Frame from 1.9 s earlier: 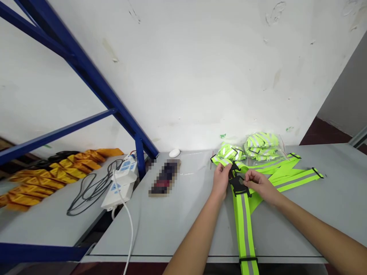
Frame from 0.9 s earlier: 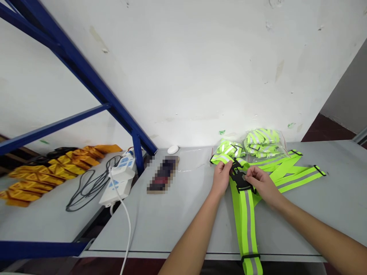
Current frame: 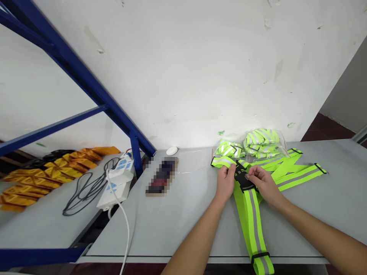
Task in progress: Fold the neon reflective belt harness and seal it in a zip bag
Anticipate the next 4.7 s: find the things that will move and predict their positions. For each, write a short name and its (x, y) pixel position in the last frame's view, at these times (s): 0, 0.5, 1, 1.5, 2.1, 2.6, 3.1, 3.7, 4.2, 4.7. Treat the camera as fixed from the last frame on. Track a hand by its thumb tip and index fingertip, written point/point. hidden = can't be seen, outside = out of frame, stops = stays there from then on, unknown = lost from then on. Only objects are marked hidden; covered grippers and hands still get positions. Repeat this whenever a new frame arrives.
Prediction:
neon reflective belt harness: (252, 189) (253, 187) (250, 182) (253, 185) (258, 193) (253, 186) (251, 176) (256, 184) (263, 185) (262, 194)
left hand: (236, 163)/(230, 175) (240, 166)/(233, 178) (223, 160)/(216, 161) (227, 163)/(216, 160) (228, 167)/(217, 158) (216, 161)/(208, 156) (215, 161)/(202, 155) (209, 159)/(198, 154) (217, 164)/(211, 154) (230, 207)/(236, 190)
right hand: (246, 174)/(251, 177) (247, 172)/(251, 175) (240, 192)/(235, 187) (262, 224)/(238, 221) (247, 232)/(244, 234) (244, 202)/(237, 199) (244, 188)/(241, 181) (257, 216)/(255, 212) (276, 227)/(276, 225) (260, 221)/(252, 214)

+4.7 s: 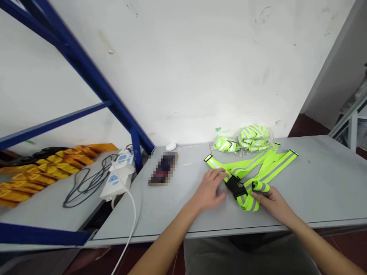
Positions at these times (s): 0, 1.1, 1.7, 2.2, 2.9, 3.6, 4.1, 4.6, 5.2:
neon reflective belt harness: (252, 176) (252, 169) (253, 165) (257, 165) (255, 172) (262, 178) (265, 178) (265, 178) (263, 176)
left hand: (226, 190)/(231, 175) (223, 188)/(229, 188) (224, 176)/(224, 178) (226, 179)/(230, 175) (235, 193)/(237, 176) (242, 180)/(237, 186) (243, 181)/(245, 170) (242, 180)/(246, 169) (242, 177)/(245, 169)
right hand: (251, 194)/(245, 192) (231, 186)/(235, 189) (228, 178)/(236, 179) (233, 175)/(234, 174) (246, 173)/(244, 171) (286, 159)/(285, 156) (291, 157)/(292, 149) (285, 165)/(283, 155) (292, 161)/(294, 150)

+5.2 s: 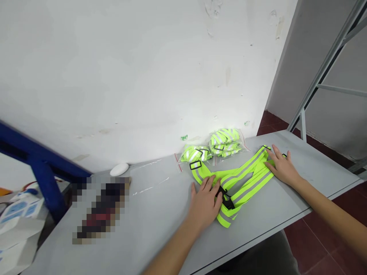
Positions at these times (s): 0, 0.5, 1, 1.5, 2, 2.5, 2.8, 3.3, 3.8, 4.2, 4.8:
neon reflective belt harness: (240, 183) (242, 184) (241, 195) (229, 199) (233, 185) (241, 179) (242, 177) (235, 179) (236, 178) (239, 175) (239, 176)
left hand: (218, 192)/(221, 181) (222, 196)/(222, 182) (232, 208)/(222, 193) (230, 200)/(216, 178) (213, 186)/(212, 188) (202, 186)/(200, 185) (203, 185)/(205, 177) (205, 196)/(214, 181) (211, 195)/(216, 188) (213, 201)/(225, 188) (234, 217)/(228, 193)
right hand: (265, 161)/(265, 149) (262, 158)/(259, 150) (209, 175)/(208, 168) (191, 176)/(189, 175) (189, 161)/(187, 160) (206, 206)/(195, 208) (219, 217)/(204, 219) (224, 229)/(221, 229) (234, 214)/(226, 196) (236, 212)/(228, 192) (235, 216)/(229, 196)

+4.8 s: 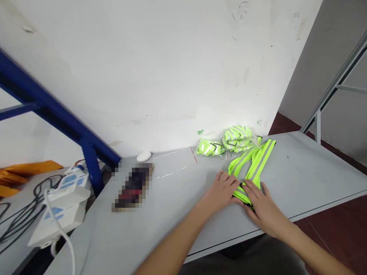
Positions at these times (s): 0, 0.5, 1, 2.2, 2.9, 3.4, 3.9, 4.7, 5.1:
neon reflective belt harness: (251, 170) (249, 172) (251, 170) (251, 188) (251, 184) (248, 181) (248, 178) (234, 181) (237, 179)
left hand: (244, 205)/(239, 184) (245, 204)/(235, 188) (243, 197)/(241, 184) (237, 191)/(230, 170) (235, 190)/(236, 180) (234, 190)/(232, 186) (228, 180)/(223, 174) (199, 163)/(198, 160) (197, 172)/(194, 181)
right hand: (246, 205)/(241, 187) (242, 210)/(238, 187) (252, 186)/(253, 192) (241, 189)/(247, 190) (237, 191)/(240, 193) (235, 188)/(238, 187) (235, 184)/(237, 186) (227, 174)/(222, 170) (217, 204)/(214, 185)

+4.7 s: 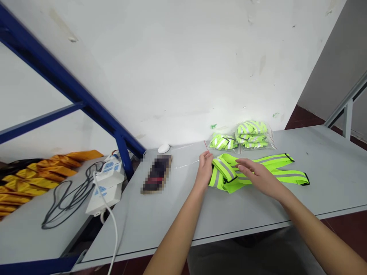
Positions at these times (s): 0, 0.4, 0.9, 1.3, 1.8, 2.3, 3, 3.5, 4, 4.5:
neon reflective belt harness: (247, 174) (250, 172) (253, 174) (257, 175) (263, 176) (268, 175) (267, 179) (267, 182) (269, 182) (269, 180)
left hand: (213, 156)/(211, 152) (210, 163)/(208, 172) (221, 189)/(215, 176) (219, 183)/(215, 174) (221, 175)/(214, 173) (229, 169)/(221, 168) (225, 174)/(217, 164) (231, 173)/(223, 165) (223, 167)/(214, 160) (212, 160)/(211, 160)
right hand: (240, 167)/(234, 163) (229, 194)/(227, 177) (223, 171)/(220, 167) (210, 161)/(217, 154) (218, 157)/(224, 158) (226, 152)/(222, 154) (223, 157)/(217, 144) (224, 156)/(222, 150) (220, 156)/(224, 161) (226, 167)/(220, 161)

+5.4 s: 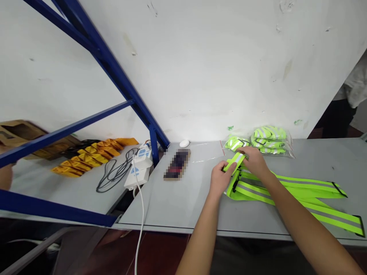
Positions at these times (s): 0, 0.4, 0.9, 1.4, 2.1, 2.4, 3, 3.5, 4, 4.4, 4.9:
left hand: (235, 162)/(230, 172) (231, 162)/(226, 156) (243, 184)/(233, 168) (211, 179)/(205, 173) (227, 194)/(220, 189) (227, 194)/(222, 186) (257, 191)/(248, 173) (253, 193)/(247, 177) (237, 184)/(242, 181) (238, 200)/(236, 183) (212, 215)/(228, 197)
right hand: (244, 157)/(236, 151) (239, 169)/(227, 156) (243, 159)/(234, 154) (247, 154)/(241, 146) (251, 142)/(248, 140) (252, 143)/(248, 136) (247, 140)/(243, 147) (247, 176)/(234, 165) (243, 177)/(233, 165) (237, 178)/(232, 165) (236, 180)/(235, 184)

